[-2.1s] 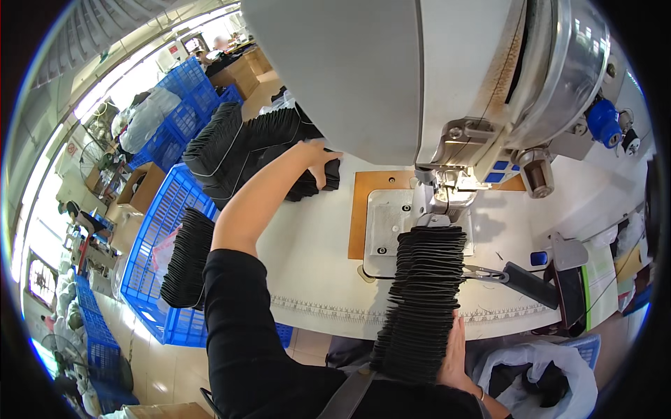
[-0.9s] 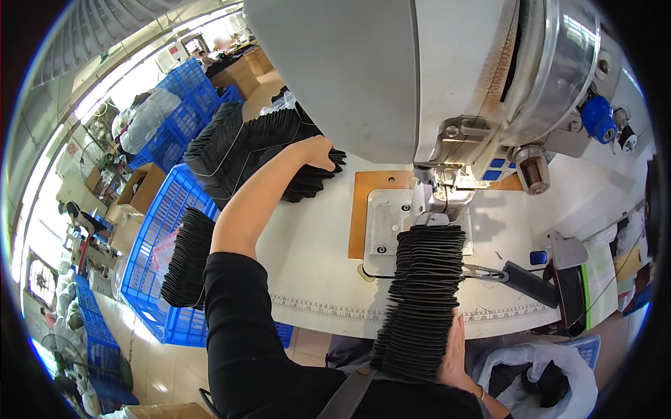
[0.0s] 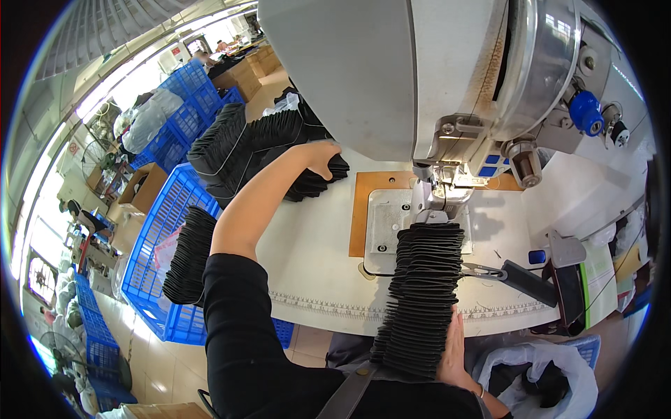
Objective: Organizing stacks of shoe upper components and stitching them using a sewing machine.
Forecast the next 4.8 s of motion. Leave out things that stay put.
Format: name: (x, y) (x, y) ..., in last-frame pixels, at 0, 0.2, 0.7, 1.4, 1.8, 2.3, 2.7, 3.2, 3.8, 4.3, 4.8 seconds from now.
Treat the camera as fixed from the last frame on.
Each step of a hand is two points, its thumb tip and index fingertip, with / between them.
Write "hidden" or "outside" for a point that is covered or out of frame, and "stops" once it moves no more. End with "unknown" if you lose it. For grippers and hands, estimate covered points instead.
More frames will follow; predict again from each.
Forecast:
small stack of black shoe upper pieces: (332, 168) (330, 171) (333, 172) (327, 156) (312, 150) (313, 188) (311, 239) (302, 248) (309, 242) (312, 248) (324, 253)
left hand: (325, 188)/(336, 154) (321, 193)/(336, 155) (324, 194)/(341, 159) (327, 164)/(341, 147) (322, 149)/(325, 133) (305, 204)/(308, 162) (305, 248)/(311, 208) (302, 251)/(332, 219) (304, 253)/(329, 209) (311, 261)/(321, 227) (318, 270)/(309, 240)
right hand: (414, 355)/(453, 314) (414, 355)/(453, 313) (416, 353)/(452, 314) (417, 353)/(454, 313) (415, 354)/(450, 316) (419, 354)/(454, 315) (426, 350)/(455, 314) (424, 351)/(454, 314) (429, 350)/(454, 315) (422, 352)/(454, 316) (412, 359)/(455, 316)

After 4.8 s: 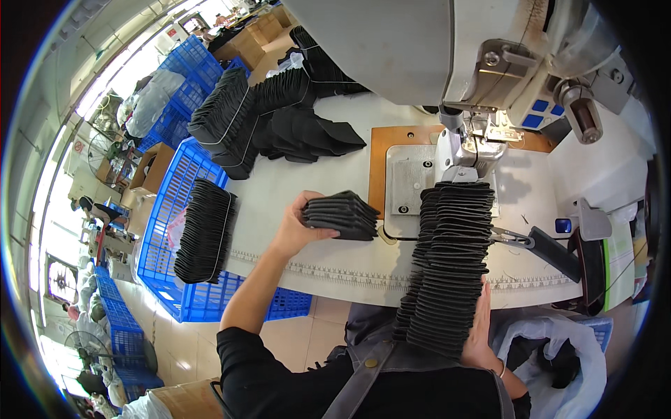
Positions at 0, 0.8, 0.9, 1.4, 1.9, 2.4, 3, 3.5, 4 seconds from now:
small stack of black shoe upper pieces: (342, 215) (413, 354) (419, 344) (426, 326) (421, 332) hidden hidden hidden hidden
left hand: (336, 234)/(326, 201) (386, 377)/(393, 378) (396, 367)/(405, 367) (400, 340)/(406, 342) (423, 344)/(435, 361) (425, 334)/(436, 343) (427, 357)/(435, 363) (429, 371)/(435, 370) (427, 368)/(433, 368)
right hand: (435, 330)/(482, 286) (434, 316)/(483, 266) (440, 313)/(484, 264) (444, 312)/(488, 262) (438, 311)/(485, 261) (463, 343)/(484, 269) (483, 117)/(486, 115) (490, 106)/(491, 105) (521, 88)/(516, 84)

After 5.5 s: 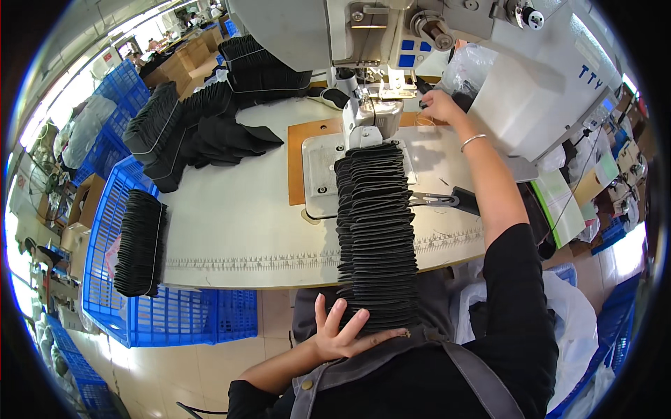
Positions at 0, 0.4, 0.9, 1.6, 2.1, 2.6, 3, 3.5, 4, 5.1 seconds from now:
long stack of black shoe upper pieces: (376, 233) (378, 233) (377, 230) (377, 234) (375, 236) (379, 240) (378, 238) (377, 244) (373, 247) (371, 236)
pale rubber band: (426, 123) (426, 123) (428, 124) (434, 112) (485, 253) (410, 311) (407, 309) (405, 306) (412, 304) (365, 283)
left hand: (395, 334)/(399, 327) (395, 336)/(400, 327) (395, 338)/(401, 330) (394, 331)/(401, 327) (382, 311)/(400, 313) (384, 313)/(399, 313) (369, 305)/(382, 309) (352, 326)/(346, 335) (381, 331)/(377, 333) (321, 270)/(316, 290)
right hand: (422, 112)/(420, 106) (424, 110)/(426, 110) (425, 118)/(430, 113) (431, 92)/(426, 90) (463, 243)/(476, 230) (373, 327)/(417, 293) (373, 322)/(408, 290) (369, 309)/(409, 293) (375, 305)/(408, 294) (396, 335)/(401, 287)

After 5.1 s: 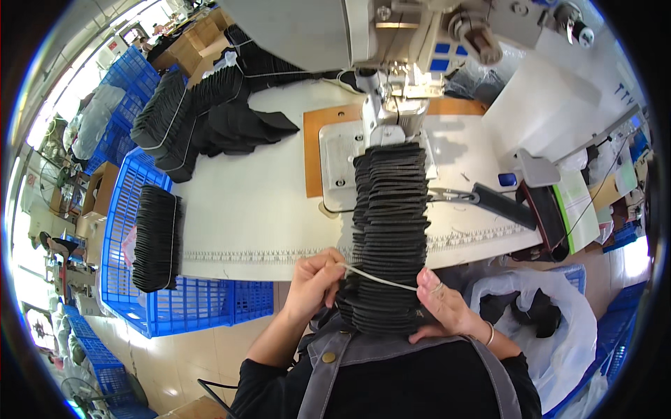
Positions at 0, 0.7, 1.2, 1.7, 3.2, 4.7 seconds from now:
long stack of black shoe upper pieces: (389, 236) (392, 230) (392, 230) (393, 233) (395, 249) (391, 248)
pale rubber band: (381, 280) (393, 245) (395, 201) (397, 174) (387, 169) (351, 239)
left hand: (338, 266)/(333, 285) (347, 248)/(345, 230) (355, 232)/(356, 204) (368, 199)/(354, 154) (365, 182)/(369, 170) (359, 200)/(362, 183)
right hand: (408, 331)/(416, 288) (443, 248)/(445, 231) (443, 193)/(427, 168) (437, 174)/(424, 151) (420, 171)/(411, 162) (438, 164)/(417, 160)

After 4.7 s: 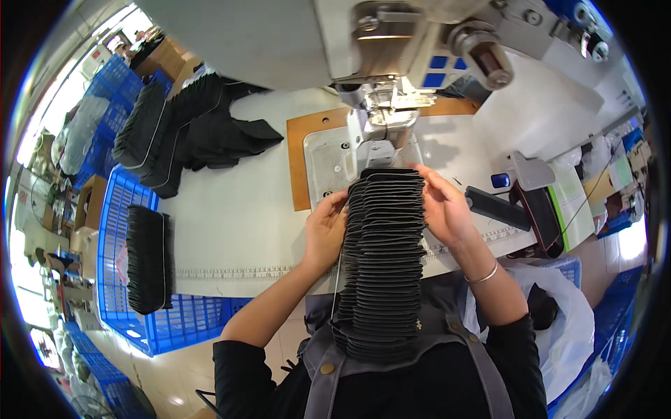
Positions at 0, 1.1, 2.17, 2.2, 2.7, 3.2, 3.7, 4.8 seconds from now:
long stack of black shoe upper pieces: (383, 260) (370, 258) (381, 249) (381, 250) (363, 253) (273, 214) (290, 207) (287, 209)
pale rubber band: (342, 251) (404, 243) (329, 280) (330, 281) hidden hidden hidden hidden
banded bundle of black shoe upper pieces: (149, 259) (149, 259) (149, 259) (149, 259) (149, 259) (149, 259) (153, 246) (152, 243)
left hand: (348, 211)/(350, 193) (339, 206)/(347, 192) (354, 240)/(334, 191) (346, 243)/(331, 195) (338, 272)/(305, 217) (240, 206)/(242, 188) (141, 284)/(131, 292) (312, 277)/(229, 286)
right hand: (429, 172)/(407, 167) (419, 180)/(406, 167) (432, 236)/(420, 194) (435, 238)/(423, 195) unknown

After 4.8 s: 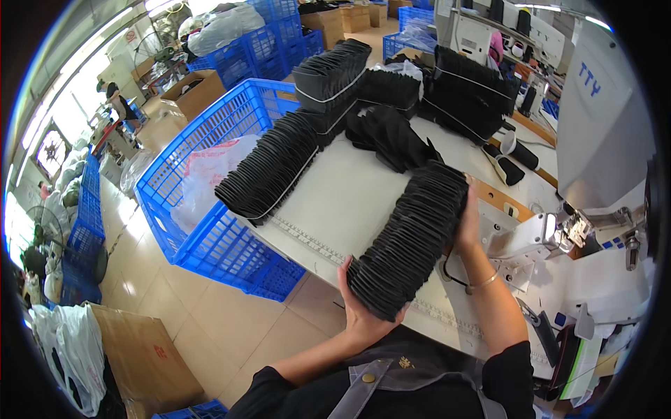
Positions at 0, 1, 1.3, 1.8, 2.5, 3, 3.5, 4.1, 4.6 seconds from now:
long stack of black shoe upper pieces: (413, 239) (252, 143) (247, 140) (247, 138) (247, 138) hidden hidden hidden hidden
pale rubber band: hidden (274, 163) (268, 155) (260, 151) (260, 151) hidden hidden hidden hidden
banded bundle of flat black fabric pieces: hidden hidden hidden hidden hidden (470, 413) (470, 413) (456, 406) (461, 403)
left hand: (404, 309)/(336, 271) (247, 206)/(184, 180) (246, 198)/(173, 181) (311, 257)/(263, 242) (412, 289)/(432, 288) (399, 247)/(414, 230) (469, 406)/(479, 405) (448, 404)/(475, 391) (455, 406)/(463, 385)
right hand: (469, 186)/(449, 178) (314, 91)/(313, 97) (340, 119)/(337, 123) (450, 314)/(446, 302) (509, 357)/(521, 342) (491, 375)/(501, 370) outside/(441, 418) (452, 415)/(445, 410) (460, 407)/(453, 410)

